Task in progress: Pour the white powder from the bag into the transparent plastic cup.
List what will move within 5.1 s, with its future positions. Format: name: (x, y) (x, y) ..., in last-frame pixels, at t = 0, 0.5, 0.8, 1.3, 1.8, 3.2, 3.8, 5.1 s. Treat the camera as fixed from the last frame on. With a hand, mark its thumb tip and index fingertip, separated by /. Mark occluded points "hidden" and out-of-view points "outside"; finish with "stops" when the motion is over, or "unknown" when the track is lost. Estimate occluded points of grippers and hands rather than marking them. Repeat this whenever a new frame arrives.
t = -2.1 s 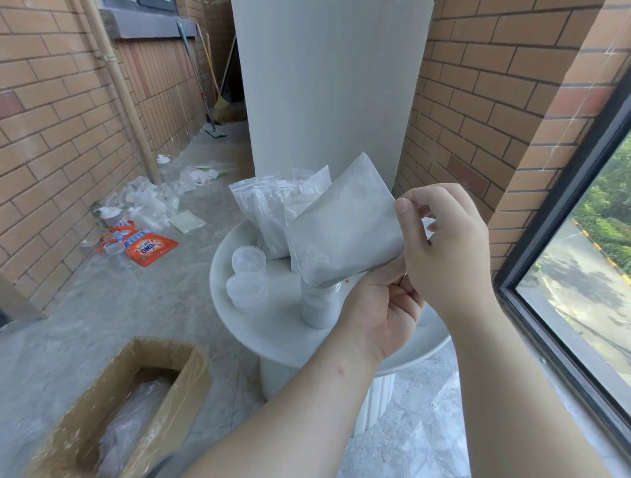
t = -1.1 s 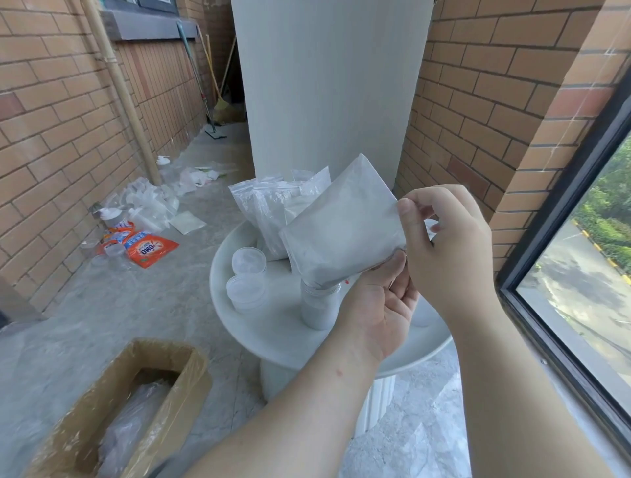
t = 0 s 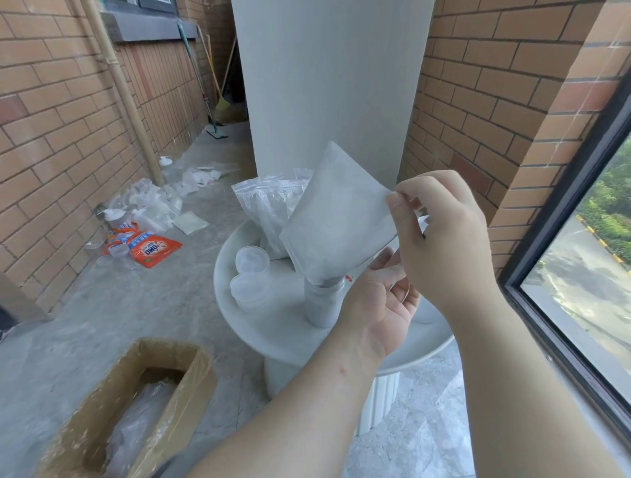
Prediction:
translucent zip bag of white powder: (337, 217) (329, 216) (321, 218) (320, 208) (317, 212) (326, 209) (332, 206) (325, 213)
left hand: (414, 274)/(398, 245) (408, 278)/(399, 254) (405, 279)/(398, 253) (409, 277)/(395, 254) (409, 277)/(394, 256) (410, 279)/(398, 261) stops
right hand: (400, 194)/(396, 199) (381, 178)/(377, 184) (367, 177)/(366, 182) (365, 164)/(364, 171) (365, 166)/(364, 171) (370, 175)/(369, 182) (385, 171)/(381, 180) (377, 177)/(373, 185)

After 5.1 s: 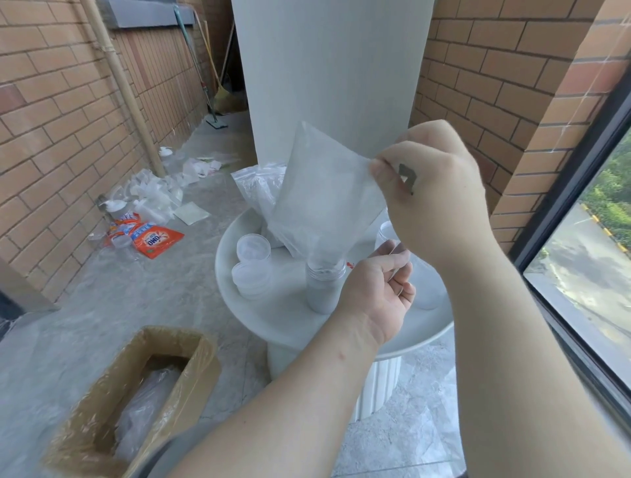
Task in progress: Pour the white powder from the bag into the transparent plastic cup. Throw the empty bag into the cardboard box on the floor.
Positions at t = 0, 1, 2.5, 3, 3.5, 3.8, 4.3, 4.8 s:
translucent zip bag of white powder: (325, 197) (325, 199) (378, 220) (388, 180) (273, 243) (135, 304) (75, 409) (87, 440)
left hand: (411, 268)/(399, 249) (409, 269)/(398, 248) (379, 232)/(381, 227) (337, 195)/(351, 201) (225, 200)/(235, 214) (95, 280)/(99, 274) (18, 411)/(32, 391) outside/(32, 378)
right hand: (379, 159)/(374, 168) (381, 161)/(379, 171) (448, 214)/(436, 215) (464, 238)/(448, 226) (299, 173)/(291, 183) (161, 267)/(175, 275) (118, 401)/(126, 415) (121, 439)/(117, 449)

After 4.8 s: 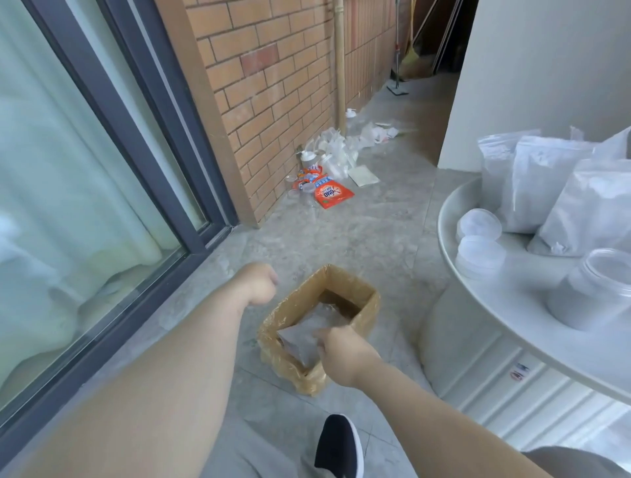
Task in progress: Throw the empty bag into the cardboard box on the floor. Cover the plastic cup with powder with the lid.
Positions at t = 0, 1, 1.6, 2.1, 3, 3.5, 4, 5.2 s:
translucent zip bag of white powder: (306, 337) hidden hidden hidden hidden hidden hidden (422, 316)
transparent plastic cup: (592, 290) (592, 290) outside outside outside outside outside outside
round translucent plastic lid: (480, 251) hidden outside outside outside outside outside outside
left hand: (257, 285)/(280, 275) (517, 257)/(483, 223) outside outside outside outside outside outside
right hand: (328, 349)/(322, 355) (617, 283)/outside (604, 296)/(623, 289) (613, 301)/outside (618, 299)/outside (621, 300)/outside outside outside

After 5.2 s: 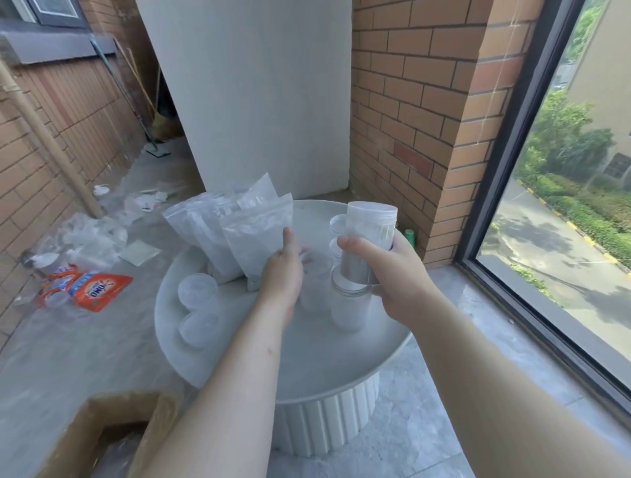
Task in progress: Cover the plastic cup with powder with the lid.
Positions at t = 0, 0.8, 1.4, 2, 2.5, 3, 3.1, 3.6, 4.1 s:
translucent zip bag of white powder: (259, 240) (259, 240) (259, 240) (259, 240) (259, 240) (259, 240) (259, 240) (249, 241) (246, 243)
transparent plastic cup: (367, 243) (345, 255) (305, 279) (384, 267) (381, 288) (382, 294) stops
round translucent plastic lid: (372, 212) (346, 224) (306, 247) (381, 243) hidden hidden hidden hidden hidden
transparent plastic cup: (315, 288) (296, 296) (253, 323) stops
transparent plastic cup: (350, 301) (329, 321) (286, 353) (292, 350) stops
transparent plastic cup: (338, 253) (301, 259) (255, 283) (294, 300) stops
transparent plastic cup: (339, 228) (339, 228) (339, 228) (339, 228) (339, 228) (339, 228) (339, 228) (315, 249) (304, 255)
left hand: (287, 228)/(315, 247) (282, 223)/(310, 244) (236, 236)/(261, 254) (240, 237)/(274, 267) (253, 238)/(282, 276) (225, 236)/(256, 267) (210, 233)/(240, 260) (238, 231)/(251, 233) (229, 236)/(239, 230)
right hand: (338, 241)/(344, 227) (317, 256)/(316, 243) (269, 284)/(272, 268) (355, 275)/(371, 251) (349, 273)/(379, 237) (344, 238)/(352, 222) (345, 241)/(350, 224) (345, 241)/(349, 238) (335, 243)/(338, 242)

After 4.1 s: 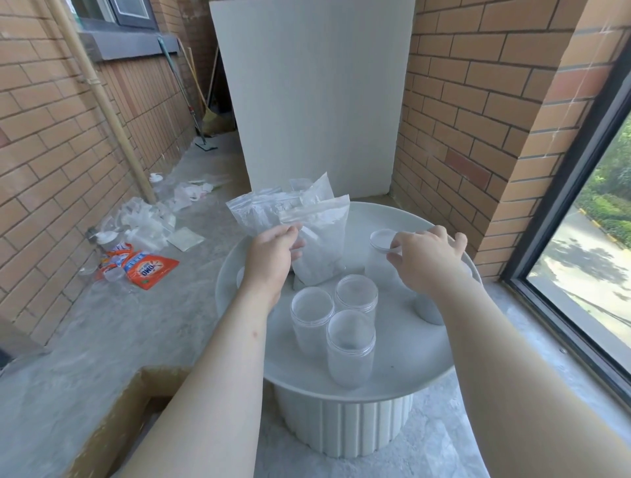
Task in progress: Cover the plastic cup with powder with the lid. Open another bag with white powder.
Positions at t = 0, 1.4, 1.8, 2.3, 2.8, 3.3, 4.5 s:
translucent zip bag of white powder: (318, 239) (439, 287) (414, 314) stops
left hand: (293, 231)/(303, 226) (403, 229)/(413, 230) (407, 238)/(394, 254) (409, 244)/(392, 254) (410, 253)/(399, 254) (410, 264)/(392, 245) (398, 258)/(384, 236)
right hand: (393, 248)/(394, 247) (450, 234)/(442, 248) (411, 257)/(417, 266) (411, 269)/(411, 273) (407, 264)/(403, 277) (404, 261)/(405, 282) (406, 265)/(412, 288)

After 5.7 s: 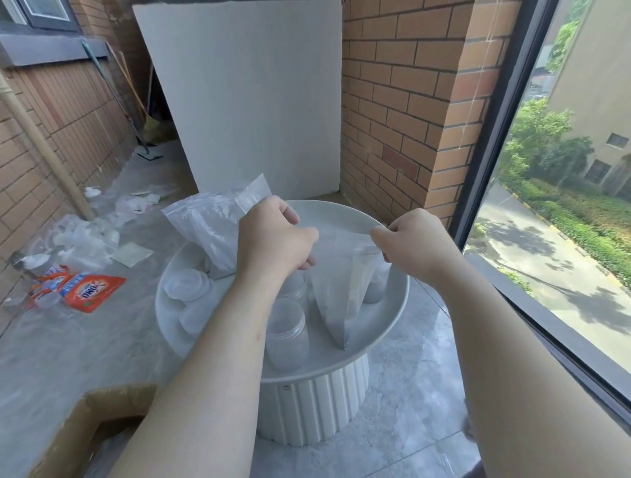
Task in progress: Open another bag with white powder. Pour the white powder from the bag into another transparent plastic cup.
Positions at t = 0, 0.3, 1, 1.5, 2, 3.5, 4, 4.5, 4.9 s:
translucent zip bag of white powder: (341, 284) (364, 259) (407, 254) (399, 223) (376, 218) (332, 263) (328, 262) (323, 263) (319, 263)
left hand: (301, 237)/(295, 221) (339, 201)/(333, 183) (377, 167)/(365, 146) (366, 238)/(361, 270) (327, 247)/(335, 265) (386, 300)/(386, 278) (382, 299)/(381, 276) (382, 299)/(379, 272) (378, 299)/(377, 272)
right hand: (385, 235)/(399, 254) (431, 212)/(425, 249) (376, 264)/(364, 285) (450, 207)/(411, 229) (445, 193)/(417, 229) (394, 210)/(384, 241) (388, 211)/(377, 237) (378, 211)/(370, 231) (373, 209)/(364, 229)

